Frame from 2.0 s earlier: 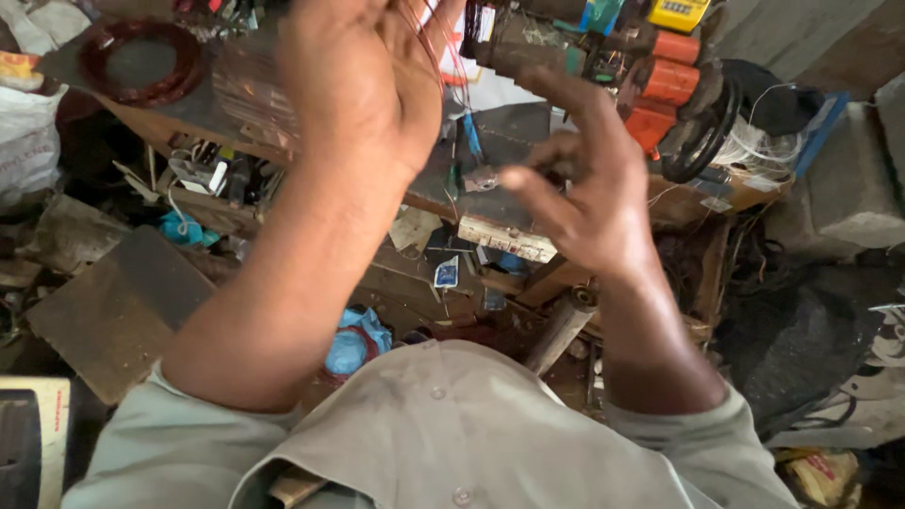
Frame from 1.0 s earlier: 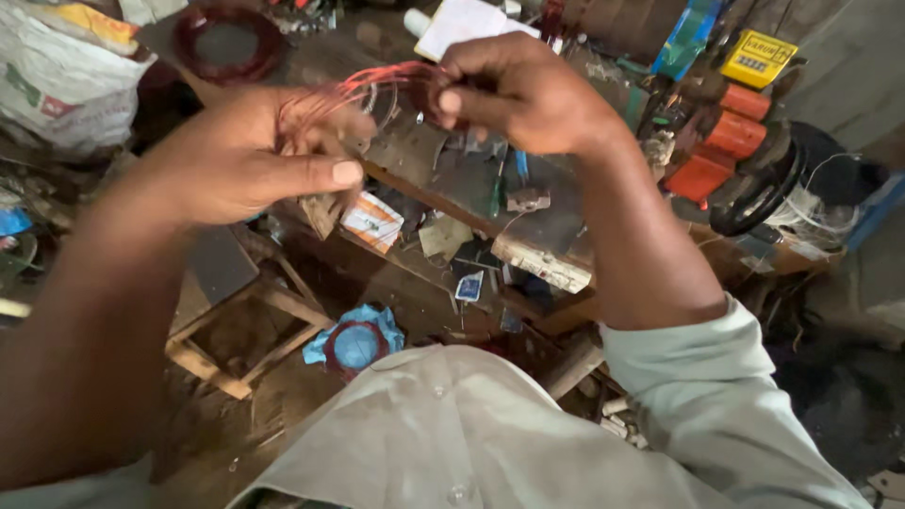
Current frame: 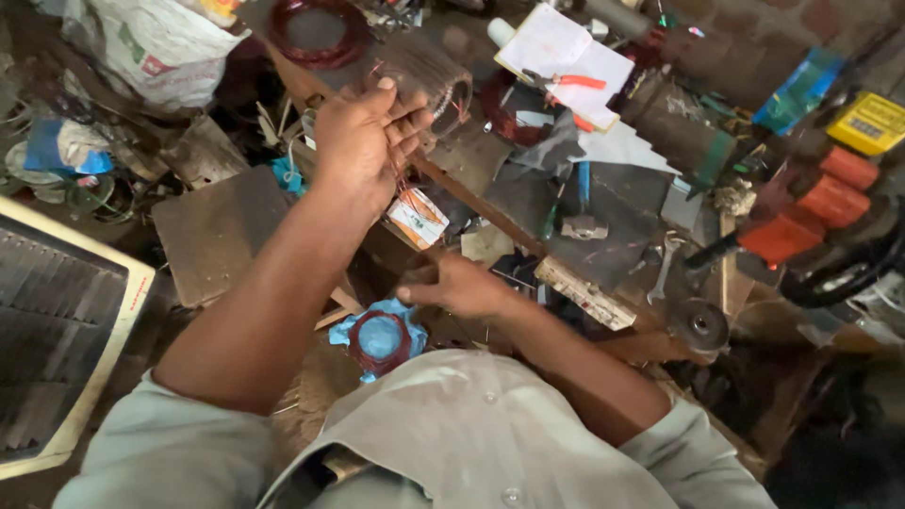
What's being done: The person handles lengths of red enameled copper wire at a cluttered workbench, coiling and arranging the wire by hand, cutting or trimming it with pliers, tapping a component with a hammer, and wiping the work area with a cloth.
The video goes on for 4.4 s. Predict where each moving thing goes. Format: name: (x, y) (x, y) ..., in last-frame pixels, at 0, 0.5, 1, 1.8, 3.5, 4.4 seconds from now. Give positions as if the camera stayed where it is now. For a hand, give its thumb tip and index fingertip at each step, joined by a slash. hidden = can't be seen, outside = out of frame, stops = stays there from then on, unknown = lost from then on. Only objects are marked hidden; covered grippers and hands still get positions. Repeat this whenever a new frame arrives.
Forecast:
small bundle of red wire: (396, 148) (408, 202) hidden hidden hidden hidden
left hand: (388, 84)/(389, 90) (406, 156)/(435, 153) (81, 156)/(115, 172) (220, 203)/(237, 220) outside (37, 295)/(52, 322)
right hand: (401, 291)/(409, 271) (485, 238)/(474, 238) (705, 215)/(697, 209) (442, 283)/(430, 232) unknown

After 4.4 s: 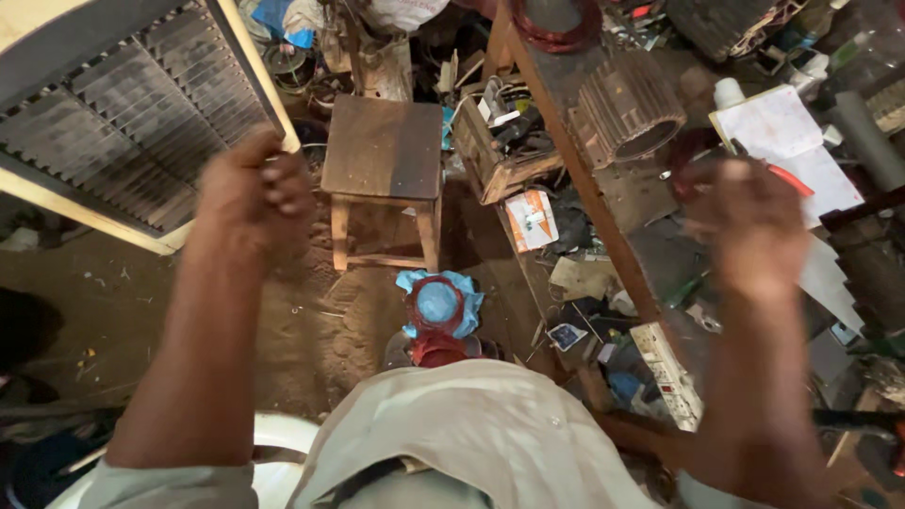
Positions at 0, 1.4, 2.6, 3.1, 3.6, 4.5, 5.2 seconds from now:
left hand: (266, 130)/(265, 156) (20, 68)/(88, 99) (45, 171)/(94, 177) (16, 254)/(41, 259) (334, 232)/(326, 234) (832, 331)/(827, 314) outside
right hand: (728, 166)/(704, 182) (670, 273)/(686, 239) (756, 284)/(750, 287) unknown

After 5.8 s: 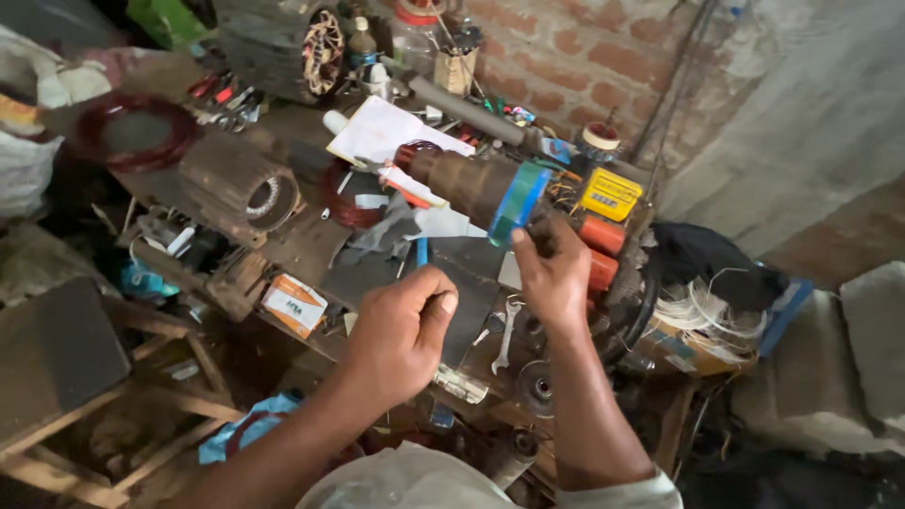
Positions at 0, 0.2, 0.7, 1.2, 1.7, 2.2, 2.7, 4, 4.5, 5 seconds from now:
stepped coil former with blue-green tape: (488, 195) (481, 196) (471, 193) (482, 193) (476, 200) (479, 183) (481, 189) (470, 193) stops
black hand crank wheel: (636, 304) (628, 316) (631, 318) (631, 318) (631, 318) (631, 318) (631, 318) (631, 318) (625, 339) (623, 337)
red copper wire winding: (410, 153) (405, 158) (404, 150) (402, 148) (394, 151) (441, 174) (436, 210) (418, 158) stops
left hand: (450, 296)/(445, 298) (424, 303)/(417, 311) (361, 294)/(357, 300) (370, 290)/(365, 301) (305, 273)/(309, 284) (372, 323)/(372, 330) (461, 195)/(460, 193) (433, 238)/(444, 247) (422, 253)/(426, 265) (423, 256)/(426, 267)
right hand: (518, 235)/(525, 237) (494, 264)/(502, 267) (458, 275)/(479, 252) (454, 243)/(466, 238) (450, 251)/(456, 239) (473, 223)/(471, 207) (473, 259)/(467, 225) (440, 306)/(450, 266) (640, 397)/(650, 391) (727, 398)/(717, 409)

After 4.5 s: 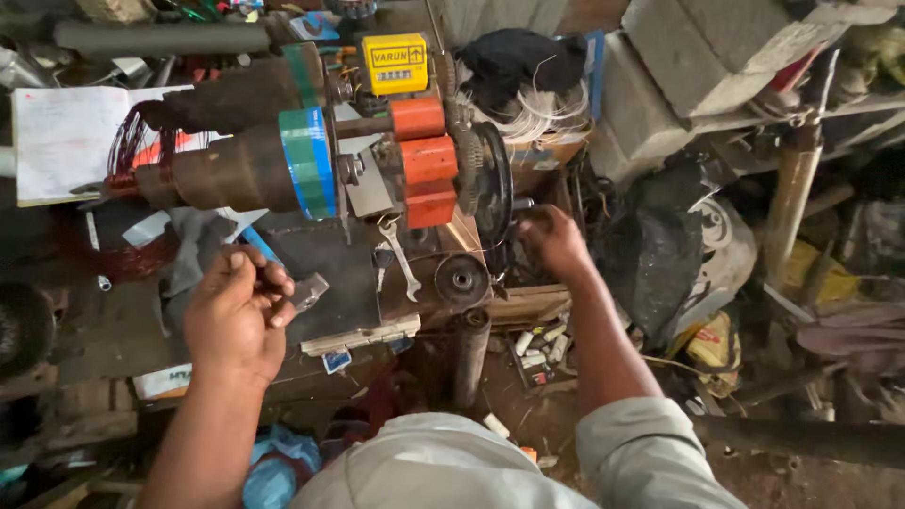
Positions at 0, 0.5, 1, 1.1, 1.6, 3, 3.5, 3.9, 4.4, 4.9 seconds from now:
dark grey cloth: (195, 247) (195, 247) (195, 247) (195, 247) (195, 247) (254, 239) (276, 345) (297, 472) (298, 459) (304, 489)
stepped coil former with blue-green tape: (247, 153) (236, 153) (250, 146) (250, 146) (250, 146) (250, 146) (252, 143) (249, 132) (294, 131) (301, 108)
black hand crank wheel: (492, 187) (490, 189) (491, 167) (491, 167) (491, 167) hidden (486, 179) (488, 168) (515, 172) (516, 156)
red copper wire winding: (134, 141) (137, 142) (113, 156) (104, 152) (95, 176) (148, 144) (144, 142) (155, 144) stops
left hand: (239, 254)/(255, 263) (243, 256)/(257, 266) (214, 327)/(233, 313) (210, 345)/(228, 328) (210, 412)/(222, 392) (190, 200)/(199, 190) (241, 311)/(245, 319) (262, 434)/(267, 428) (277, 456)/(278, 449) (268, 462)/(270, 450)
right hand: (530, 225)/(535, 214) (590, 180)/(587, 192) (438, 310)/(437, 295) (425, 266)/(407, 259) (302, 255)/(287, 243) (296, 382)/(305, 380) (377, 168)/(349, 156) (480, 172)/(476, 148) (507, 221)/(522, 194) (517, 201)/(535, 185)

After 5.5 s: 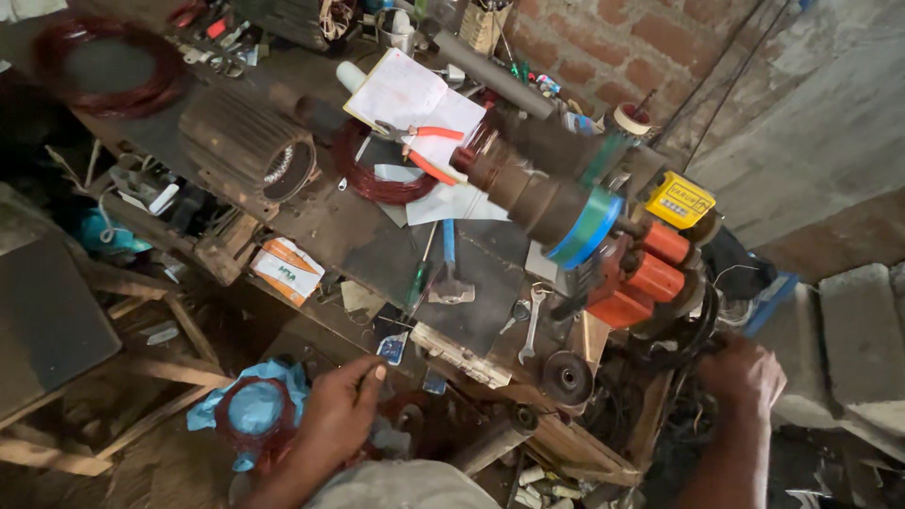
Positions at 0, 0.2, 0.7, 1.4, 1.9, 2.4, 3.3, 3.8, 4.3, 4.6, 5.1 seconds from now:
dark grey cloth: (389, 436) (392, 426) (403, 408) (472, 247) (467, 257) (387, 145) (440, 247) (446, 249) (437, 241) (439, 226) (474, 190)
stepped coil former with blue-green tape: (544, 191) (551, 190) (553, 189) (558, 185) (583, 171) (563, 174) (574, 175) (586, 168) (603, 168) stops
red copper wire winding: (478, 144) (485, 150) (489, 143) (496, 129) (494, 129) (491, 136) (488, 138) (487, 142) (490, 135) (494, 128) (498, 124)
left hand: (383, 369)/(385, 360) (383, 362)/(386, 355) (396, 338)/(399, 333) (481, 171)/(478, 184) (483, 178)/(476, 181) (329, 99)/(340, 102) (450, 208)/(463, 190) (468, 195)/(468, 189) (476, 169)/(471, 160) (473, 162)/(474, 158) (479, 161)/(480, 147)
right hand: (705, 351)/(714, 334) (705, 329)/(724, 323) (679, 303)/(691, 301) (642, 340)/(647, 311) (508, 186)/(499, 162) (499, 181)/(491, 175) (499, 179)/(491, 166) (495, 173)/(493, 163) (495, 175)/(491, 161) (498, 167)/(496, 154) (496, 167)/(493, 153)

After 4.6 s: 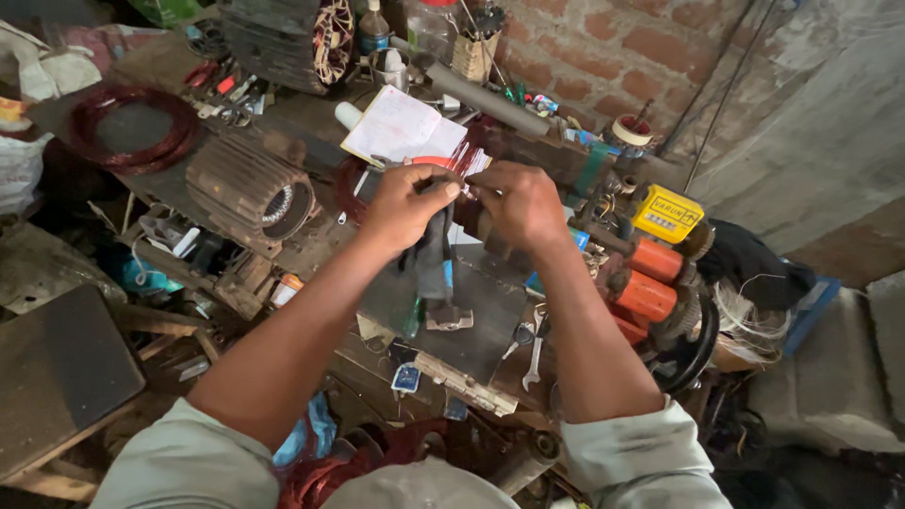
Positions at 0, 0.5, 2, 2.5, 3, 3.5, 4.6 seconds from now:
dark grey cloth: (428, 254) (459, 217) (434, 244) (432, 240) (404, 286) (421, 200) (442, 292)
stepped coil former with blue-green tape: (563, 184) (563, 184) (563, 184) (563, 184) (563, 184) (563, 184) (526, 221)
black hand crank wheel: (683, 346) (683, 346) (683, 346) (683, 346) (683, 346) (683, 346) (702, 318)
red copper wire winding: (471, 156) (473, 152) (470, 158) (468, 158) (469, 158) (460, 165) (465, 174)
left hand: (453, 190)/(455, 187) (456, 189)/(456, 176) (455, 175)/(450, 169) (445, 192)/(446, 183) (449, 222)/(439, 231) (398, 170)/(402, 168) (443, 239)/(438, 234)
right hand: (477, 193)/(473, 181) (475, 194)/(470, 180) (469, 193)/(473, 182) (476, 193)/(476, 185) (476, 195)/(471, 184) (477, 196)/(467, 183) (525, 154)/(549, 130)

